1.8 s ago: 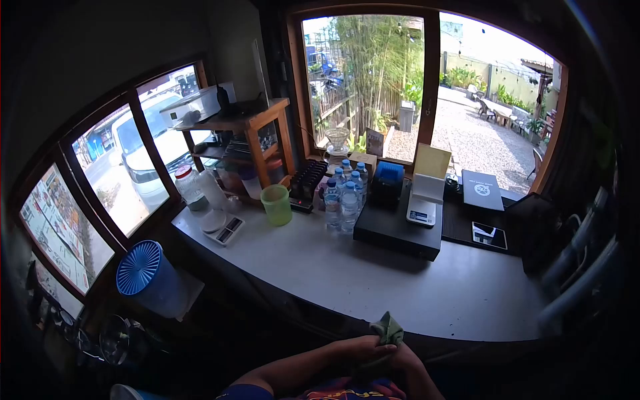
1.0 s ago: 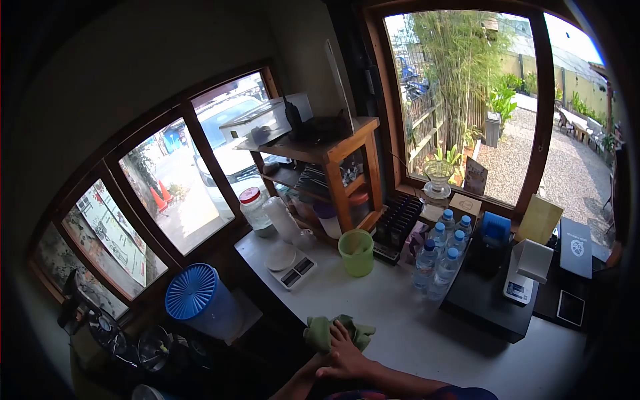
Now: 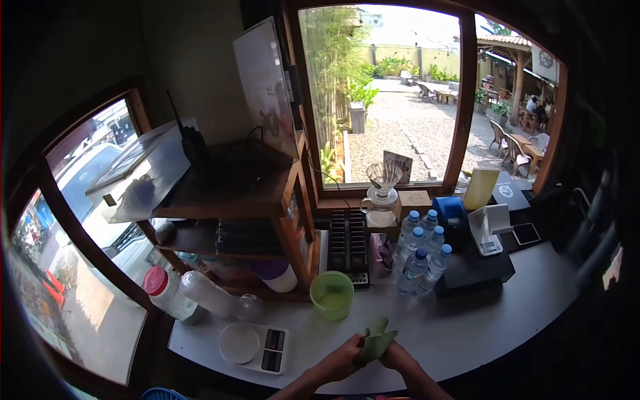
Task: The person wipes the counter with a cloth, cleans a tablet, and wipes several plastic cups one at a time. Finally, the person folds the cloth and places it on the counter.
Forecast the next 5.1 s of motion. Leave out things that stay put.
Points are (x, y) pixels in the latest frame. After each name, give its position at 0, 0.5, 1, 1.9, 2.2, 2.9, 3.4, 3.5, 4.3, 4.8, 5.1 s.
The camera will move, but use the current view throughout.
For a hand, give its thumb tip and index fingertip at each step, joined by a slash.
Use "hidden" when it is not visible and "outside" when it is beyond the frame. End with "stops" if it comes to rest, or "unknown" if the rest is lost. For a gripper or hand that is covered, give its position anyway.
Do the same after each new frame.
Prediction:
green cloth: (375, 342) (367, 354) (366, 343) (350, 365) (347, 354) (353, 365) (352, 367) (353, 368) (376, 356) (367, 369) (378, 349)
left hand: (370, 361)/(376, 347) (348, 382)/(358, 378) (341, 356)/(355, 350) (340, 369)/(356, 365) (348, 360)/(360, 354) (341, 378)/(356, 375) (346, 375)/(359, 370) (349, 373)/(361, 368) (354, 360)/(352, 353) (349, 354)/(352, 346) (354, 355)/(350, 349)
right hand: (366, 349)/(363, 343) (350, 354)/(350, 343) (364, 336)/(359, 329) (332, 378)/(329, 346) (342, 370)/(348, 340) (341, 380)/(341, 348) (339, 380)/(338, 354) (345, 380)/(344, 358) (406, 354)/(382, 343) (391, 358)/(395, 347) (413, 352)/(413, 346)

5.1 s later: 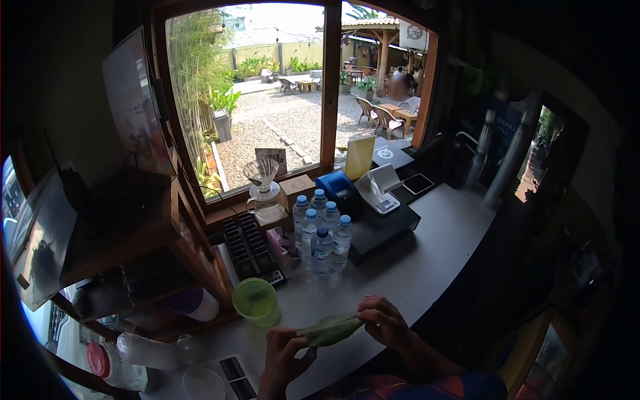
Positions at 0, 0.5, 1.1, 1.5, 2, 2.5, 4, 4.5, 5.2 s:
green cloth: (330, 331) (328, 321) (365, 304) (383, 295) (402, 279) (391, 279) (448, 232) (439, 185) (421, 180)
left hand: (312, 347)/(304, 343) (317, 355)/(308, 346) (299, 353)/(294, 347) (300, 353)/(294, 347) (296, 347)/(290, 343) (294, 345)/(288, 345) (371, 338)/(363, 340) (431, 203)/(428, 199) (415, 189)/(405, 181)
right hand: (363, 319)/(360, 314) (314, 345)/(313, 326) unknown

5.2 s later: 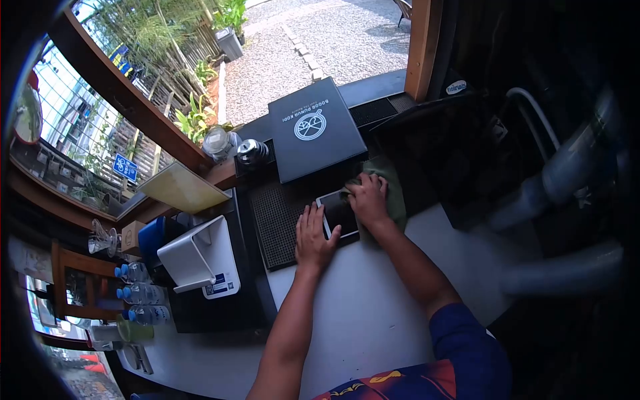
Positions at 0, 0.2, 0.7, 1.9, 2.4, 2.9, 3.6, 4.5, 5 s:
green cloth: (380, 194) (374, 197) (366, 211) (430, 242) stops
white-framed tablet: (346, 212) (350, 212) (359, 207) (356, 207) (356, 205) (327, 216) (171, 249) (184, 258) (183, 259)
left hand: (338, 229)/(320, 207) (338, 228)/(320, 206) (338, 230)/(318, 207) (336, 202)/(311, 203) (316, 202)/(322, 204) (291, 233)/(259, 212) (143, 267)/(129, 249) (166, 293)/(145, 282) (227, 306)/(215, 293)
right hand: (348, 200)/(344, 190) (344, 195)/(345, 185) (342, 213)/(337, 194) (380, 210)/(389, 194) (387, 191)/(394, 180) (360, 225)/(368, 195) (192, 262)/(192, 215) (216, 272)/(234, 236) (417, 253)/(436, 237)

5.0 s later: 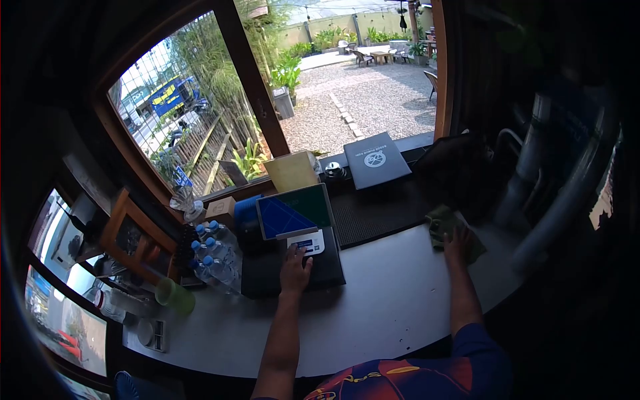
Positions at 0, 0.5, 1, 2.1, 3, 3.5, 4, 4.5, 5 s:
green cloth: (455, 235) (402, 267) (400, 293) (395, 295) (276, 353) (220, 334) (192, 343) (261, 331) (265, 348)
left hand: (311, 260)/(304, 249) (310, 260)/(305, 249) (309, 262)/(303, 249) (256, 345)/(255, 344) outside outside/(195, 399) (170, 352)/(166, 347) (168, 314)/(147, 298) (175, 309)/(164, 294)
right hand: (445, 236)/(457, 226) (393, 274)/(401, 256) (395, 300)/(400, 281) (392, 302)/(393, 282) (273, 371)/(271, 352) (213, 341)/(214, 325) (190, 357)/(183, 342) (243, 333)/(252, 322) (246, 349)/(262, 343)

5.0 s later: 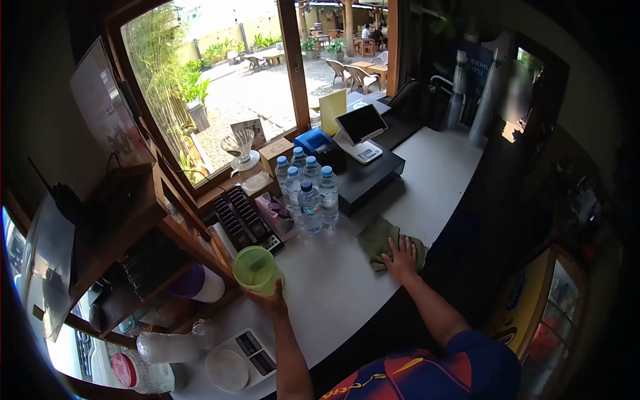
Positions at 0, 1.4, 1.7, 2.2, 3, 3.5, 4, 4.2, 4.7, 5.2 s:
green cloth: (391, 247) (308, 271) (353, 242) (358, 238) (316, 301) (317, 289) (323, 291) (331, 269) (359, 243) (394, 231)
left hand: (280, 279)/(241, 281) (285, 301)/(262, 297) (289, 302)/(263, 297) (290, 304)/(265, 297) (289, 304)/(276, 302) (292, 305)/(283, 302) (292, 309)/(288, 305) (291, 307)/(282, 302) (291, 306)/(284, 303) (303, 299)/(298, 294)
right hand: (383, 256)/(391, 238) (302, 285)/(296, 263) (343, 252)/(351, 233) (345, 246)/(351, 228) (321, 318)/(308, 300) (313, 306)/(307, 284) (324, 309)/(316, 286) (329, 280)/(330, 259) (348, 255)/(354, 237) (382, 240)/(389, 224)

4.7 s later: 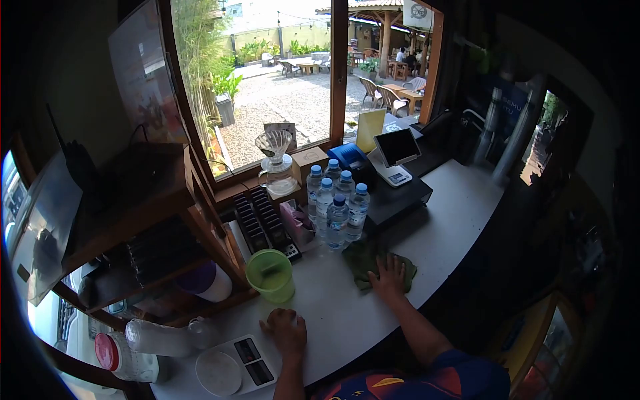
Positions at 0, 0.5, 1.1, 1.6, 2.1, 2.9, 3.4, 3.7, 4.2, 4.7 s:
green cloth: (379, 266) (414, 259) (449, 249) (468, 214) (477, 183) stops
stack of clear plastic cups: (491, 118) (491, 118) (491, 118) (491, 118) (491, 118) (489, 113) (494, 108) (497, 86) (463, 146) (454, 177)
left hand: (301, 319)/(294, 315) (315, 314)/(310, 308) (415, 255)/(408, 253) (415, 251)/(410, 252) (464, 201)/(460, 204) (493, 128)/(484, 115) (498, 121)/(489, 109) (502, 101)/(492, 87) (473, 163)/(456, 154) (466, 193)/(449, 182)
right hand: (366, 277)/(375, 259) (401, 266)/(410, 251) (449, 258)/(449, 245) (465, 218)/(469, 207) (476, 185)/(480, 177) stops

